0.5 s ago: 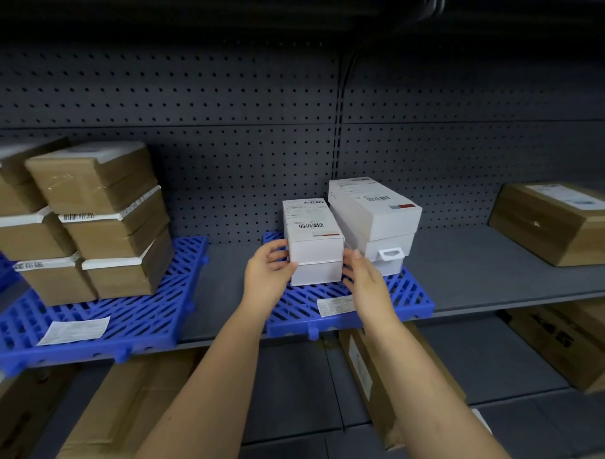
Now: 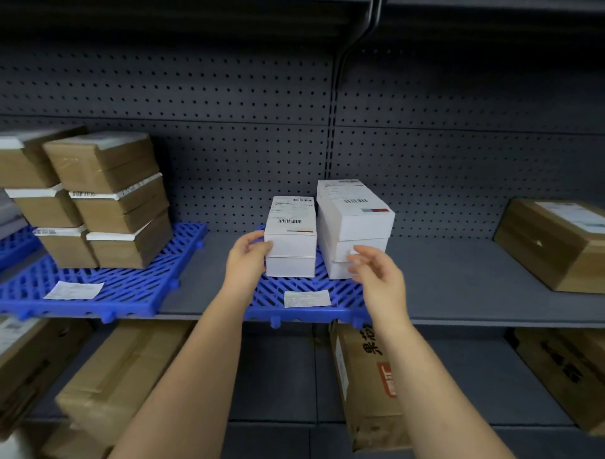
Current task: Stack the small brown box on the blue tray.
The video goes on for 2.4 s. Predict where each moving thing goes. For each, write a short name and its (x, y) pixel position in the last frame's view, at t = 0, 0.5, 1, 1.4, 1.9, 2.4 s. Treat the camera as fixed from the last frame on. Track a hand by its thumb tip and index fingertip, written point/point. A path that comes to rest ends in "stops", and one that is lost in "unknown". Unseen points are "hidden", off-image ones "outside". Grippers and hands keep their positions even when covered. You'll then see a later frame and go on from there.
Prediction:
left hand: (266, 242)/(266, 233) (262, 223)/(276, 222) (259, 224)/(275, 225) (257, 223)/(276, 225) (257, 223)/(273, 226) (269, 203)/(258, 194)
right hand: (357, 263)/(352, 250) (410, 223)/(379, 225) (398, 220)/(370, 223) (391, 220)/(366, 222) (388, 222)/(366, 226) (358, 189)/(364, 180)

